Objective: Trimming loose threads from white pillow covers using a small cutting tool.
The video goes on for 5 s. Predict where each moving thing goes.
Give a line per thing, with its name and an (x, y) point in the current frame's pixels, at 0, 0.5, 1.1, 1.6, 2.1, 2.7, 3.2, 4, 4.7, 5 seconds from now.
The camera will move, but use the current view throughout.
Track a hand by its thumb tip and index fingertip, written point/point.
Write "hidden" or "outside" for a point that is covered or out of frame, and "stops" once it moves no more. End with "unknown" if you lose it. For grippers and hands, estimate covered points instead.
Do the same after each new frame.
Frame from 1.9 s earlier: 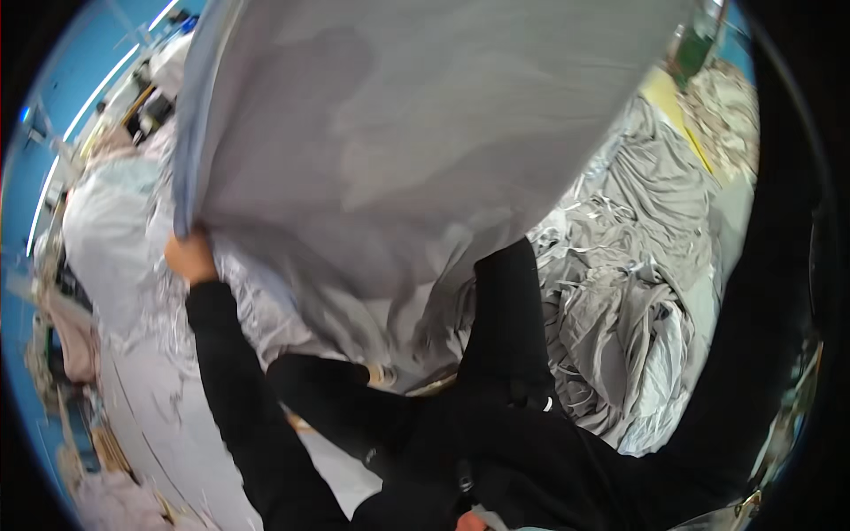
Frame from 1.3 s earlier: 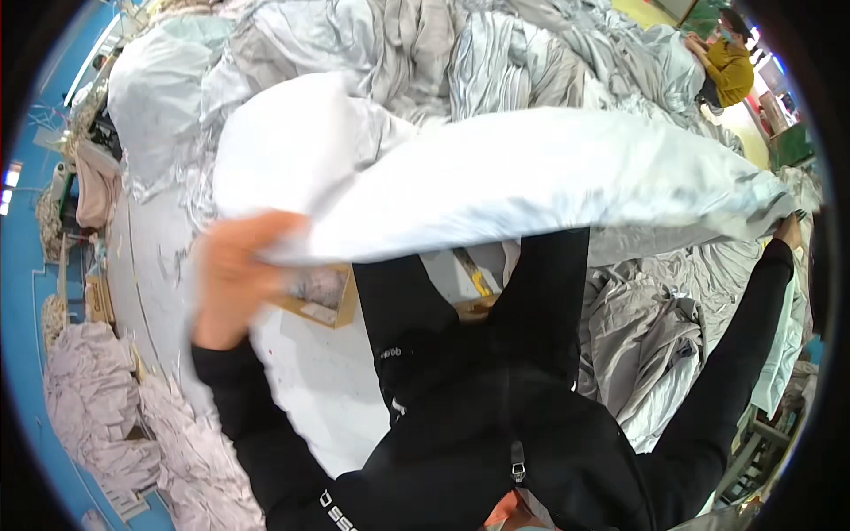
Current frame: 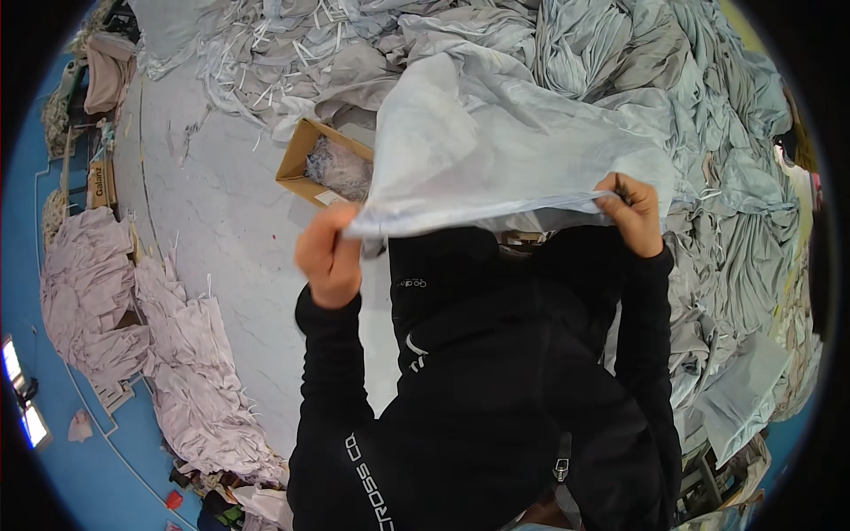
pale blue and gray pillow cover: (505, 149) (509, 143) (507, 122) (501, 118) (496, 116) (498, 119) (498, 117) (503, 121) stops
small black thread snips: (622, 192) (526, 164) (511, 135) (442, 136) (435, 154) (425, 160) (423, 162) (515, 140) (462, 156) (433, 161)
left hand: (352, 220)/(354, 214) (363, 176)/(356, 182) (406, 162)/(395, 151) (414, 147)/(407, 146) (405, 154)/(408, 156) (406, 164)/(406, 168) (410, 167)/(409, 169) (371, 163)/(360, 152) (415, 154)/(413, 157) (406, 153)/(407, 158)
right hand: (598, 196)/(596, 198) (500, 164)/(502, 151) (498, 139)/(501, 131) (450, 143)/(434, 144) (444, 170)/(437, 140) (441, 175)/(431, 144) (441, 176)/(428, 148) (510, 152)/(511, 134) (458, 166)/(457, 145) (443, 177)/(438, 153)

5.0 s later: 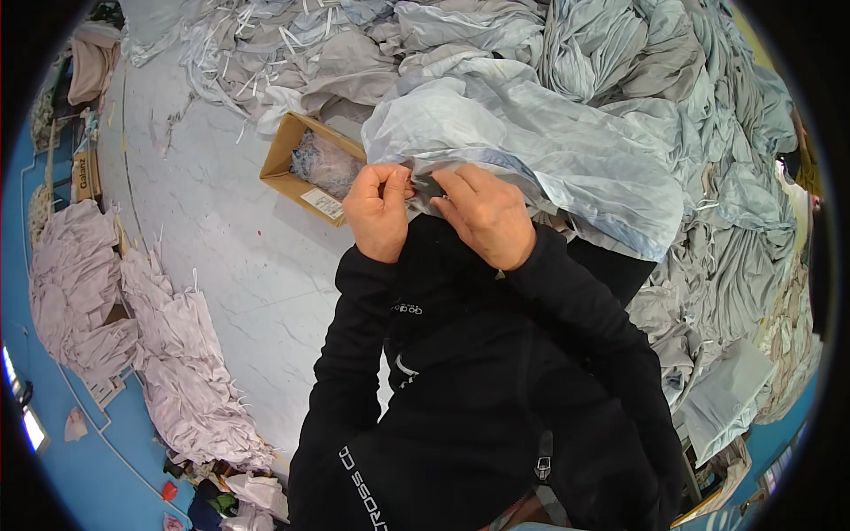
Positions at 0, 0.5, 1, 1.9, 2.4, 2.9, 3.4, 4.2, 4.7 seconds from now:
pale blue and gray pillow cover: (518, 143) (516, 144) (515, 143) (536, 150) (545, 155) (534, 154) (525, 149) (516, 153) (514, 161)
small black thread snips: (432, 183) (422, 183) (426, 179) (497, 169) (492, 167) (433, 147) (448, 154) (446, 174) (435, 186)
left hand: (402, 169)/(403, 174) (403, 170)/(406, 173) (395, 169)/(399, 171) (454, 184)/(451, 167) (432, 167)/(429, 166) (353, 164)/(355, 160) (389, 169)/(397, 180) (415, 189)/(422, 197) (395, 206)/(402, 213)
right hand: (441, 201)/(438, 177) (438, 198)/(436, 183) (444, 193)/(440, 178) (495, 178)/(489, 170) (478, 174)/(481, 159) (431, 158)/(444, 153) (431, 161)/(435, 160) (426, 184)/(436, 188) (420, 192)/(430, 193)

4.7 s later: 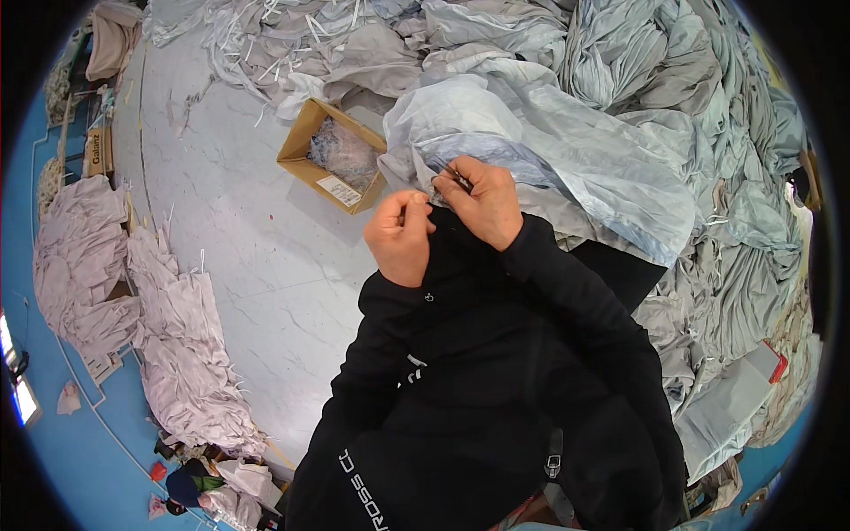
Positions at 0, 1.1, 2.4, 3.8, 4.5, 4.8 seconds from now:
small black thread snips: (456, 177) (437, 206) (464, 207) (462, 169) (455, 217) (451, 215)
left hand: (415, 192)/(422, 200) (412, 207)/(421, 214) (398, 214)/(404, 228) (424, 203)/(433, 211) (423, 224)/(430, 227) (424, 226)/(430, 233)
right hand: (440, 181)/(450, 183) (447, 194)/(444, 227) (473, 203)/(466, 227) (446, 176)/(450, 180) (467, 220)/(456, 244) (463, 218)/(456, 244)

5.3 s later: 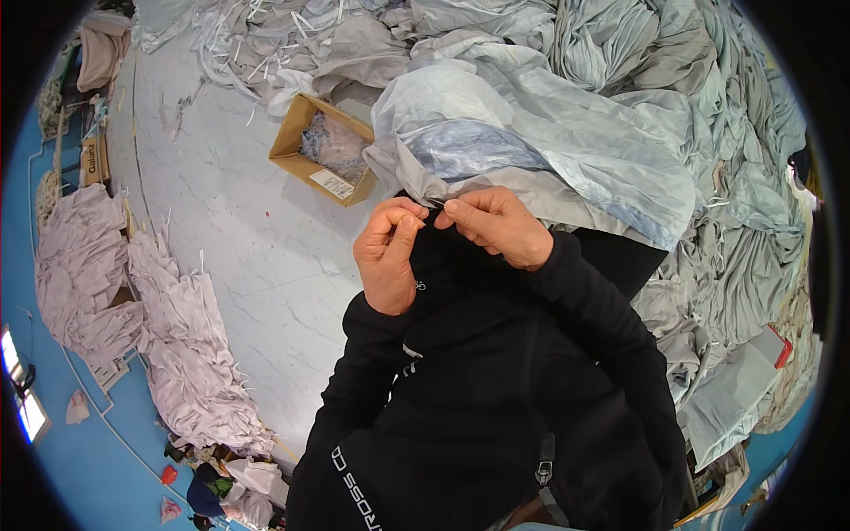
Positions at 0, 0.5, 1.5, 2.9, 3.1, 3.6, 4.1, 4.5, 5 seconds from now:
small black thread snips: (437, 202) (437, 201) (433, 203) (426, 194) (424, 198) (427, 198) (476, 160) (467, 156) (465, 162)
left hand: (412, 217)/(418, 225) (415, 218)/(420, 226) (415, 219)/(419, 230) (426, 223)/(426, 228) (422, 224)/(422, 229) (420, 224)/(419, 232) (311, 174)/(310, 174) (375, 167)/(368, 156) (427, 189)/(426, 178)
right hand: (447, 203)/(443, 230) (449, 201)/(444, 228) (447, 203)/(441, 230) (436, 193)/(435, 221) (433, 198)/(430, 224) (438, 200)/(430, 225) (481, 168)/(462, 187) (443, 170)/(450, 185) (440, 180)/(444, 188)

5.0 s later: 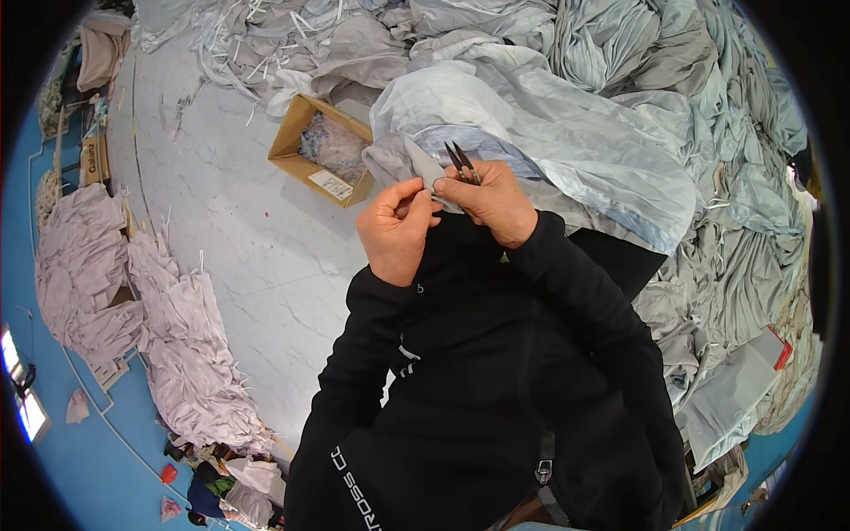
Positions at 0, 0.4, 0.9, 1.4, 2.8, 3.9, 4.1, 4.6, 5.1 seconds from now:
pale blue and gray pillow cover: (531, 149) (531, 151) (530, 153) (529, 151) (525, 150) (521, 109) (509, 136) (499, 124) (490, 129)
small black thread snips: (464, 165) (458, 175) (457, 174) (469, 169) (424, 196) (482, 150) (563, 152) (563, 100) (557, 100)
left hand: (425, 192)/(424, 181) (421, 191)/(422, 189) (414, 195)/(418, 193) (399, 193)/(406, 191) (407, 207)/(411, 201) (405, 173)/(406, 151) (383, 190)/(378, 170) (357, 173)/(354, 161) (327, 159)/(325, 155)
right hand: (438, 183)/(442, 191) (436, 189)/(452, 204) (436, 190)/(451, 204) (443, 185)/(450, 191) (433, 190)/(431, 217) (466, 168)/(475, 151) (526, 156)/(536, 149) (543, 109)/(542, 103) (537, 108)/(537, 106)

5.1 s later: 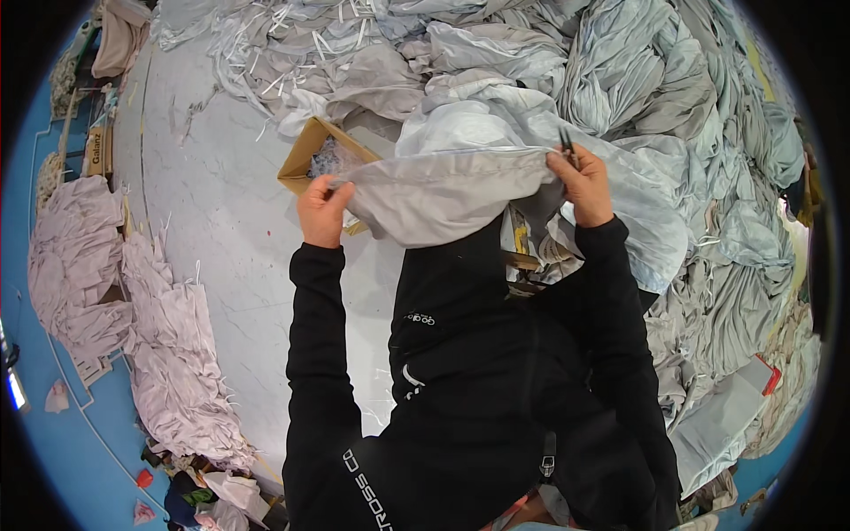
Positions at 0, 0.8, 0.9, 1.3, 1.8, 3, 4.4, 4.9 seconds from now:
pale blue and gray pillow cover: (505, 173) (553, 159) (554, 159) (547, 159) (550, 159) (512, 170) stops
small black thread snips: (568, 149) (526, 166) (526, 165) (528, 169) (524, 173) (587, 172) (616, 181) (598, 217)
left hand: (345, 187)/(342, 183) (457, 165)/(446, 156) (448, 162)/(441, 156) (369, 162)/(373, 165) (468, 173)/(448, 167) (389, 170)/(387, 162) (414, 180)/(409, 155) (325, 197)/(320, 203)
right hand: (549, 155)/(549, 153) (505, 174)/(506, 175) (506, 174)/(506, 175) (510, 178)/(510, 181) (506, 183)/(506, 186) (568, 174)/(567, 175) (595, 192)/(598, 187) (591, 212)/(593, 204)

